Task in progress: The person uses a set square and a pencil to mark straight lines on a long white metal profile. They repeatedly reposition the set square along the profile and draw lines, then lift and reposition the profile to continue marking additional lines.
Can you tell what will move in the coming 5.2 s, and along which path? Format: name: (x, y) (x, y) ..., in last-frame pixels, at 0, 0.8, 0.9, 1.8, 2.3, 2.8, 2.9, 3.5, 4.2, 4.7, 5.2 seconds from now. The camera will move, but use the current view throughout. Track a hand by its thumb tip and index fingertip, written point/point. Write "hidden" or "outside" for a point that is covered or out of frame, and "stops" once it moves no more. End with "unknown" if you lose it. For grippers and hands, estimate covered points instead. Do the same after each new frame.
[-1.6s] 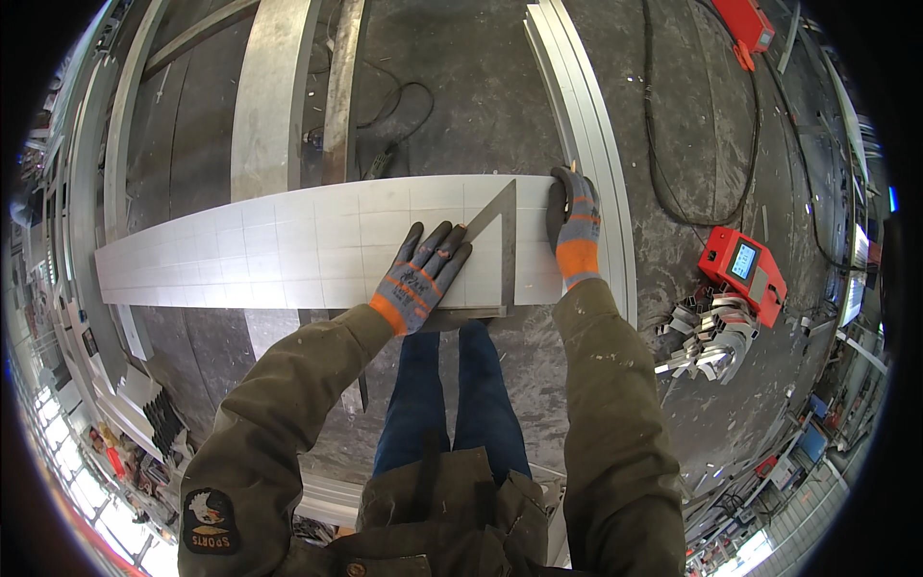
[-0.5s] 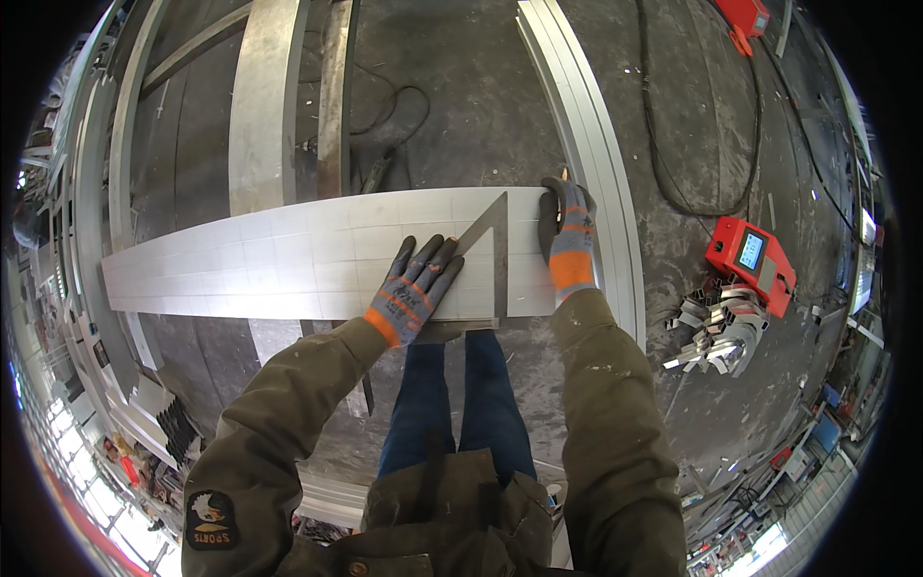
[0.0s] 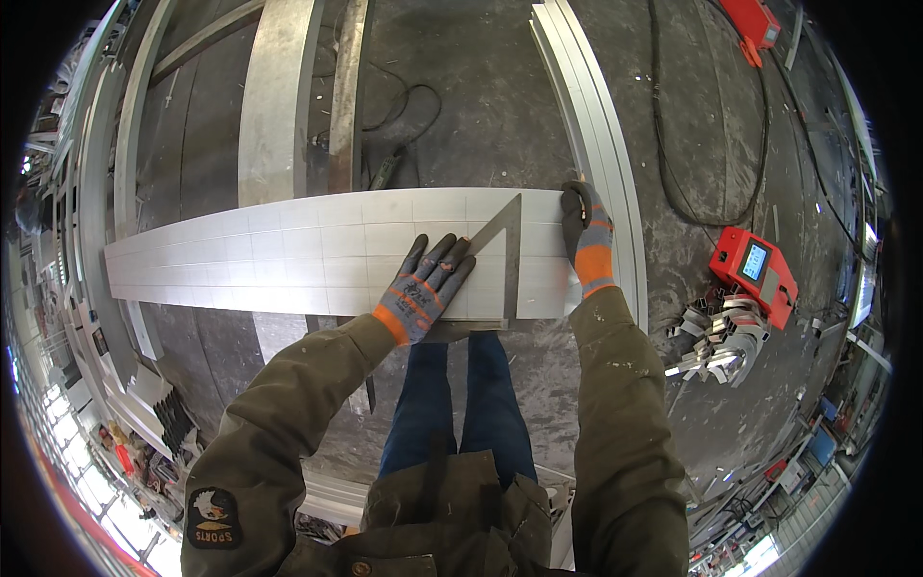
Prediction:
metal triangular set square: (488, 272) (485, 273) (485, 273) (484, 276) (482, 280) (359, 380) (356, 384) (370, 411) (318, 347) (301, 356) (301, 357)
right hand: (575, 193)/(565, 184) (581, 193)/(574, 189) (582, 193)/(574, 189) (599, 340)/(594, 336) (552, 385)/(548, 384) (578, 403)/(578, 401) (570, 399)/(573, 396) (571, 371)/(580, 363) (562, 391)/(575, 394) (558, 388)/(554, 387) (538, 377)/(535, 375)

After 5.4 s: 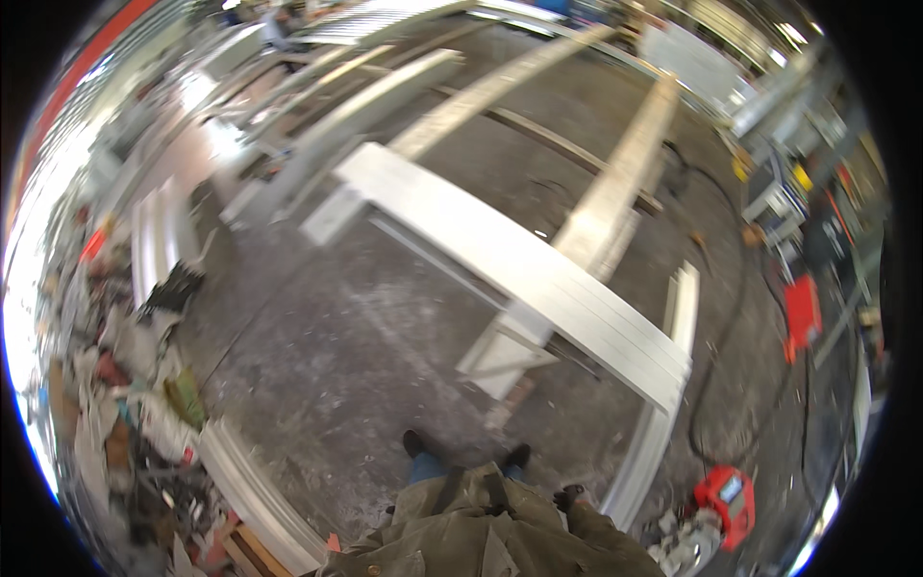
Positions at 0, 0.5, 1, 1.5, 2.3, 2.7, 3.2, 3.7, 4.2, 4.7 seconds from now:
short narrow metal bar: hidden (326, 176) (326, 176) (326, 176) (339, 179) (345, 175) (347, 169) stops
left hand: (395, 501)/(400, 505) (340, 471)/(345, 472) (331, 335)/(330, 335) (341, 233)/(335, 219) (339, 193)/(342, 186) (350, 185)/(354, 185) (353, 178)/(360, 183) stops
right hand: (564, 481)/(556, 483) (494, 393)/(495, 391) (451, 225)/(456, 217) (453, 211)/(459, 198) (444, 206)/(447, 201) stops

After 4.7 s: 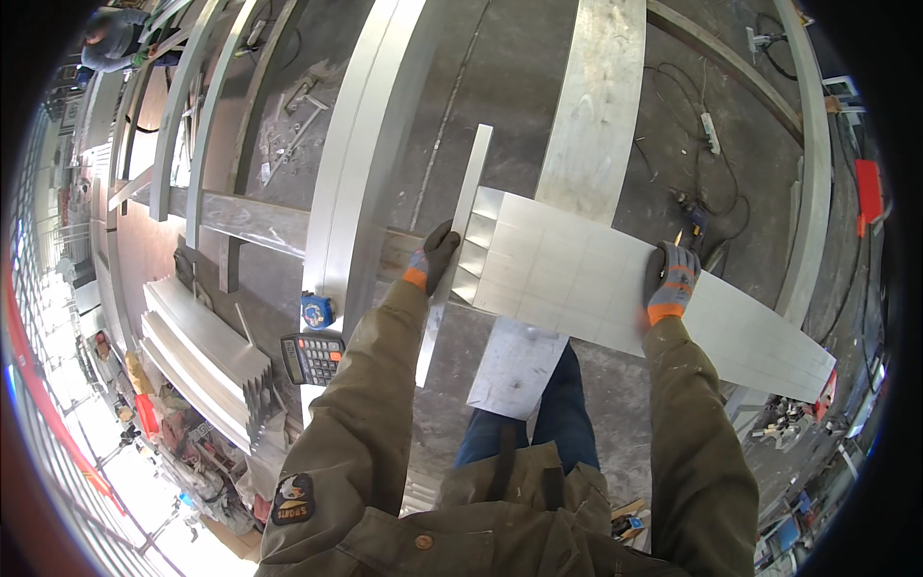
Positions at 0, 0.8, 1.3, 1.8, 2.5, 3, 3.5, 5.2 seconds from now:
pencil: (678, 239) (678, 239) (677, 236) hidden hidden (670, 224) (668, 231) (647, 378)
short narrow metal bar: (454, 245) (454, 246) (453, 242) (454, 245) (454, 245) (454, 245) (454, 246) (420, 272)
left hand: (458, 233)/(462, 220) (456, 235)/(462, 221) (455, 233)/(459, 221) (453, 232)/(458, 224) (453, 233)/(460, 225) (454, 233)/(460, 224) (456, 232)/(462, 223) (397, 233)/(405, 232)
right hand: (661, 257)/(662, 243) (664, 260)/(663, 242) (669, 256)/(666, 235) (669, 257)/(660, 230) (669, 256)/(661, 230) (663, 248)/(661, 228) (651, 252)/(654, 239) (627, 392)/(635, 377)

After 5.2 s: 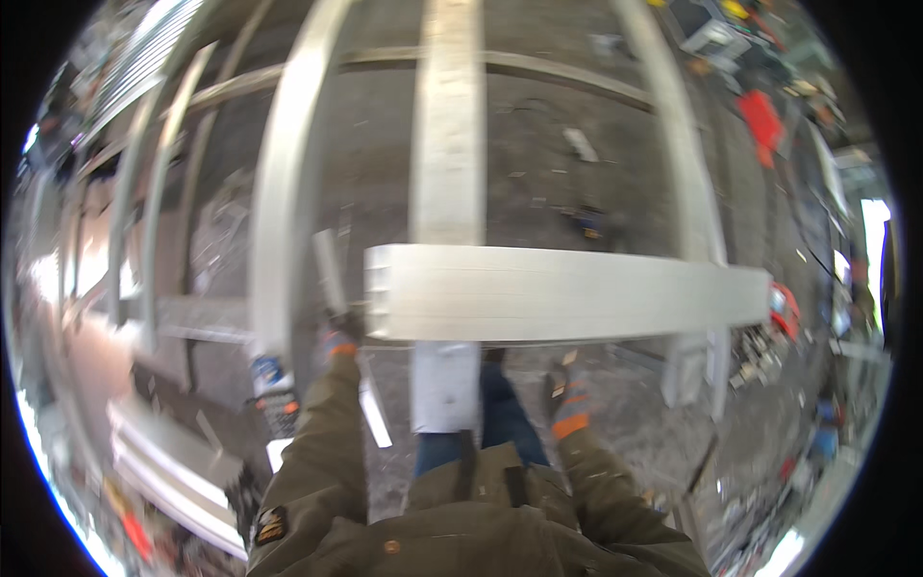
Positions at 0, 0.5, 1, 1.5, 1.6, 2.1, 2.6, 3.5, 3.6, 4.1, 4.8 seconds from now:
metal triangular set square: (689, 364) (689, 364) (689, 364) (689, 364) (689, 364) (671, 364) (761, 360) (758, 303) (759, 302) (759, 302) (749, 304)
pencil: (567, 359) (562, 453) (624, 471) (653, 445) (658, 441) (695, 413) (740, 393) (739, 333) stops
short narrow metal bar: (348, 335) (387, 329) (618, 330) (643, 273) (660, 278) (660, 286) stops
left hand: (323, 309)/(330, 307) (373, 304)/(358, 289) (596, 301)/(591, 283) (620, 260)/(613, 237) (629, 276)/(625, 254) (608, 372)/(595, 363) (722, 390)/(724, 388) (725, 337)/(731, 302) stops
right hand: (554, 377)/(556, 362) (557, 448)/(562, 438) (625, 466)/(626, 460) (652, 442)/(654, 433) (657, 441)/(658, 431) (692, 415)/(693, 400) (736, 392)/(733, 385) (734, 330)/(733, 337) stops

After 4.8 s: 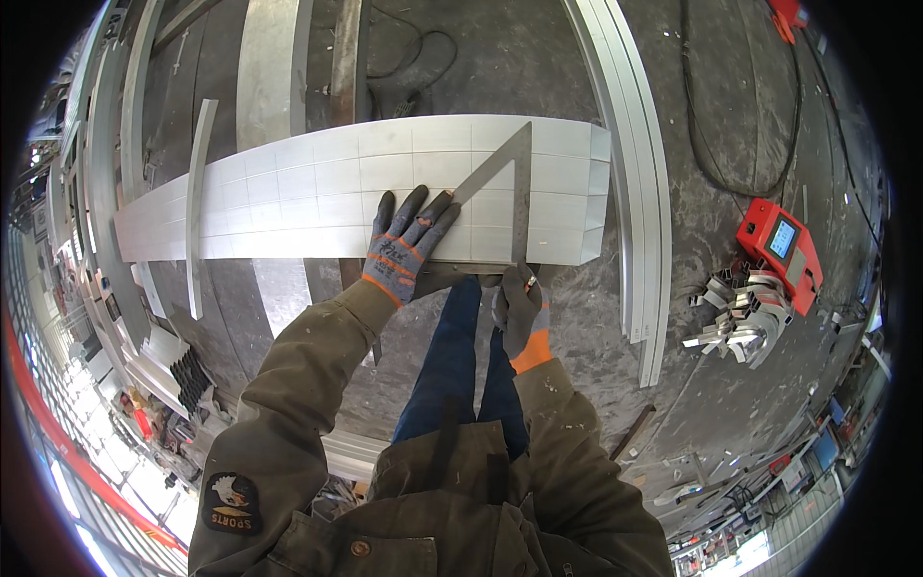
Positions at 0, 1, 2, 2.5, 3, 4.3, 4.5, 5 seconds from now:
metal triangular set square: (493, 215) (490, 216) (489, 216) (484, 218) (339, 332) (286, 312) stops
pencil: (528, 277) (594, 242) (554, 251) (557, 374) hidden hidden hidden hidden
long white metal profile: (281, 213) (281, 213) (281, 213) (281, 213) (281, 213) (304, 180) (285, 174) (255, 164)
long white metal profile: (283, 183) (283, 183) (283, 183) (283, 183) (283, 183) (305, 157) (286, 153) (253, 143)
long white metal profile: (286, 153) (286, 153) (286, 153) (286, 153) (286, 153) (307, 135) (289, 133) (255, 123)
right hand: (506, 267)/(498, 269) (582, 236)/(567, 231) (557, 271)/(559, 237) (549, 369)/(544, 352) (579, 319)/(574, 311) (600, 126)/(597, 129) (573, 114)/(569, 119) (532, 104)/(535, 115)

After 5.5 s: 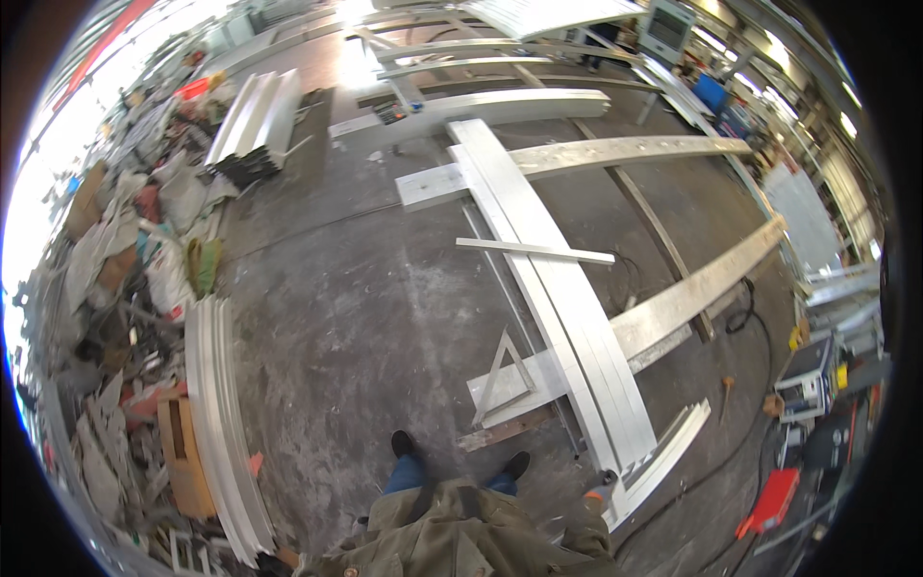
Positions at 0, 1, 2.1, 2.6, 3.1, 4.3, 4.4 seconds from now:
short narrow metal bar: (537, 251) (537, 251) (548, 303) (546, 280) (549, 291) (570, 262) (567, 261)
long white metal profile: (537, 306) (515, 299) (515, 299) (515, 299) (515, 299) (509, 318) (505, 318)
long white metal profile: (541, 278) (541, 278) (541, 278) (541, 278) (541, 278) (522, 319) (518, 318)
long white metal profile: (557, 274) (557, 274) (557, 274) (557, 274) (557, 274) (536, 312) (531, 310)
left hand: (373, 508)/(369, 507) (321, 366)/(324, 371) (397, 230)/(396, 237) (394, 236)/(393, 242) (389, 210)/(382, 214) (473, 177)/(477, 163) (468, 179)/(473, 166)
right hand: (608, 470)/(610, 467) (523, 386)/(528, 385) (491, 335)/(500, 348) (494, 332)/(496, 336) (487, 339)/(496, 347) (487, 314)/(498, 334) (486, 313)/(496, 331)

